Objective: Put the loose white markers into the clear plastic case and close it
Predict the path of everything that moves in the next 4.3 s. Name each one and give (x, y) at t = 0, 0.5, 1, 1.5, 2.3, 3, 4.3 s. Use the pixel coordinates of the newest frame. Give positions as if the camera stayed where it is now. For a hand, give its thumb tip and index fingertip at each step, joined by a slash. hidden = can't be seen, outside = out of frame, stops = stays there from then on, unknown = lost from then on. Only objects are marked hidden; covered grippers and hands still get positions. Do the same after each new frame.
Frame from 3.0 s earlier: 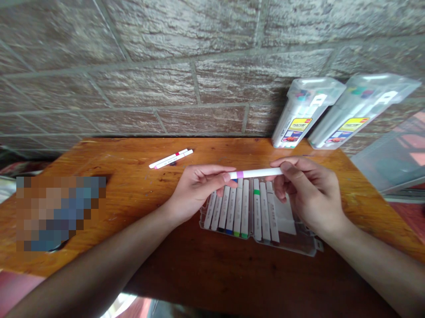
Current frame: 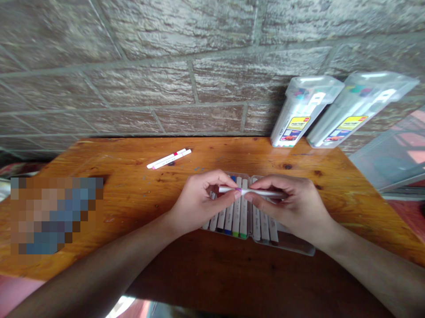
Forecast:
white marker with purple band: (253, 192) (251, 186) (248, 180) (244, 175) (244, 170) (248, 166) (253, 170)
left hand: (242, 194)/(237, 194) (239, 185)/(234, 185) (235, 179)/(229, 179) (232, 174)/(225, 174) (222, 164)/(225, 168) (219, 162)/(227, 162) (224, 173)/(234, 167)
right hand: (248, 196)/(249, 194) (253, 187)/(251, 184) (256, 182)/(254, 180) (267, 172)/(259, 171) (277, 165)/(264, 164) (280, 157)/(270, 162) (277, 156)/(268, 159)

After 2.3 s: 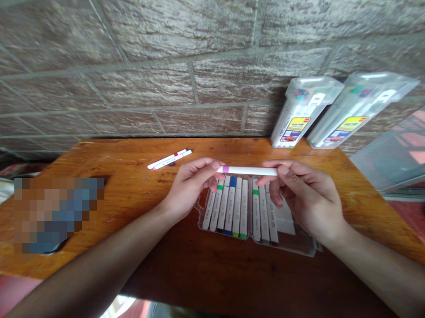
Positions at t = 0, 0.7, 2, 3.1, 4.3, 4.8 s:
white marker with purple band: (244, 170) (248, 167) (253, 171) (249, 172) (249, 176) (258, 194)
left hand: (223, 165)/(225, 169) (219, 163)/(227, 162) (224, 174)/(234, 168) (225, 168)/(228, 165) (236, 180)/(230, 175) (243, 197)/(242, 197)
right hand: (277, 166)/(264, 165) (280, 158)/(270, 162) (277, 157)/(268, 160) (275, 162)/(273, 170) (261, 177)/(264, 173) (248, 198)/(259, 196)

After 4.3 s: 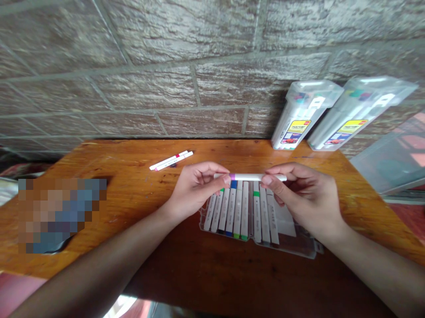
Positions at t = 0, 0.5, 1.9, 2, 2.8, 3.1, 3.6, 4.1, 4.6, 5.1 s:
white marker with purple band: (250, 178) (259, 196) (256, 189) (255, 188) (251, 180) (248, 177) (248, 175) (247, 175) (249, 173) (250, 172)
left hand: (238, 181)/(232, 177) (245, 198)/(243, 198) (239, 190)/(238, 187) (239, 187)/(238, 185) (234, 176)/(230, 176) (231, 173)/(228, 173) (227, 172)/(227, 172) (224, 169)/(227, 170) (223, 168)/(228, 170) (222, 167)/(230, 170)
right hand: (262, 178)/(266, 175) (249, 200)/(260, 198) (256, 193)/(257, 189) (256, 191)/(257, 188) (263, 181)/(265, 181) (268, 179)/(264, 176) (279, 174)/(267, 168) (279, 172)/(265, 170) (281, 166)/(267, 166) (280, 161)/(269, 163)

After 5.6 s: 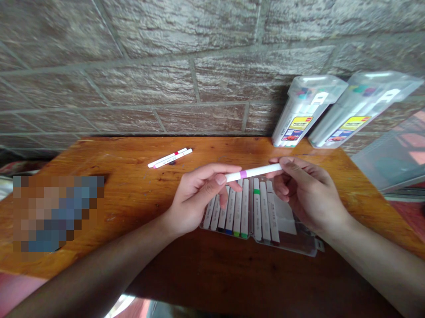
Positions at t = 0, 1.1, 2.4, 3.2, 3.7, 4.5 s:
white marker with purple band: (254, 171) (257, 173) (251, 172) (252, 181) (257, 194) (258, 198)
left hand: (226, 178)/(241, 170) (237, 180)/(247, 173) (238, 177)/(234, 175) (240, 185)/(236, 181) (243, 196)/(244, 195) (244, 201)/(242, 199)
right hand: (277, 159)/(270, 162) (277, 158)/(272, 161) (278, 158)/(271, 163) (256, 182)/(260, 181) (249, 197)/(258, 196) (250, 199)/(256, 201)

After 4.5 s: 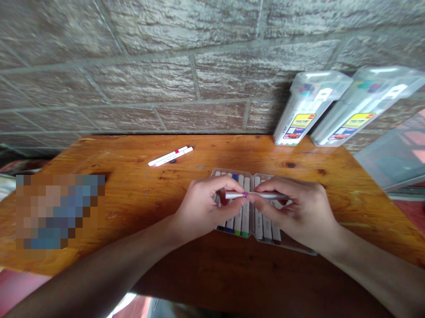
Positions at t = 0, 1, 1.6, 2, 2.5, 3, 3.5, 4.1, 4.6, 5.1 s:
white marker with purple band: (260, 196) (259, 197) (259, 196) (256, 192) (251, 188) (249, 184) (243, 180) stops
left hand: (245, 199)/(243, 197) (243, 197)/(242, 204) (242, 197)/(245, 199) (243, 192)/(244, 192) (235, 179)/(236, 185) (232, 173)/(232, 181) (224, 165)/(225, 175) (220, 161)/(221, 170) stops
right hand: (251, 197)/(257, 199) (248, 200)/(255, 199) (249, 198)/(254, 199) (252, 195)/(252, 195) (252, 193)/(250, 190) (254, 190)/(251, 186) (258, 188)/(253, 183) (262, 187)/(257, 184) (267, 187)/(258, 181) (271, 185)/(262, 179)

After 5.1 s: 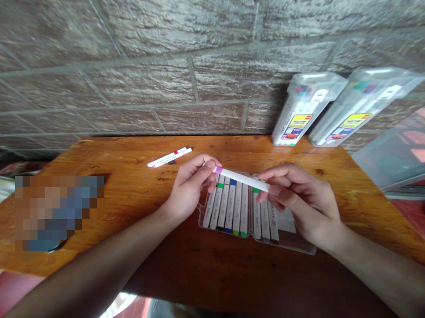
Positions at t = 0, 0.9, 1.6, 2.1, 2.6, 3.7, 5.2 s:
white marker with purple band: (240, 178) (253, 191) (242, 179) (240, 173) (243, 169) (249, 167) (248, 170)
left hand: (217, 161)/(220, 169) (242, 192)/(241, 192) (223, 165)/(227, 173) (218, 159)/(224, 166) (218, 158)/(228, 164) (219, 166)/(237, 161) (235, 173)/(236, 168)
right hand: (269, 185)/(260, 179) (247, 196)/(252, 185) (256, 183)/(253, 180) (269, 176)/(261, 171) (275, 161)/(264, 165) (276, 158)/(269, 162) (275, 159)/(269, 166)

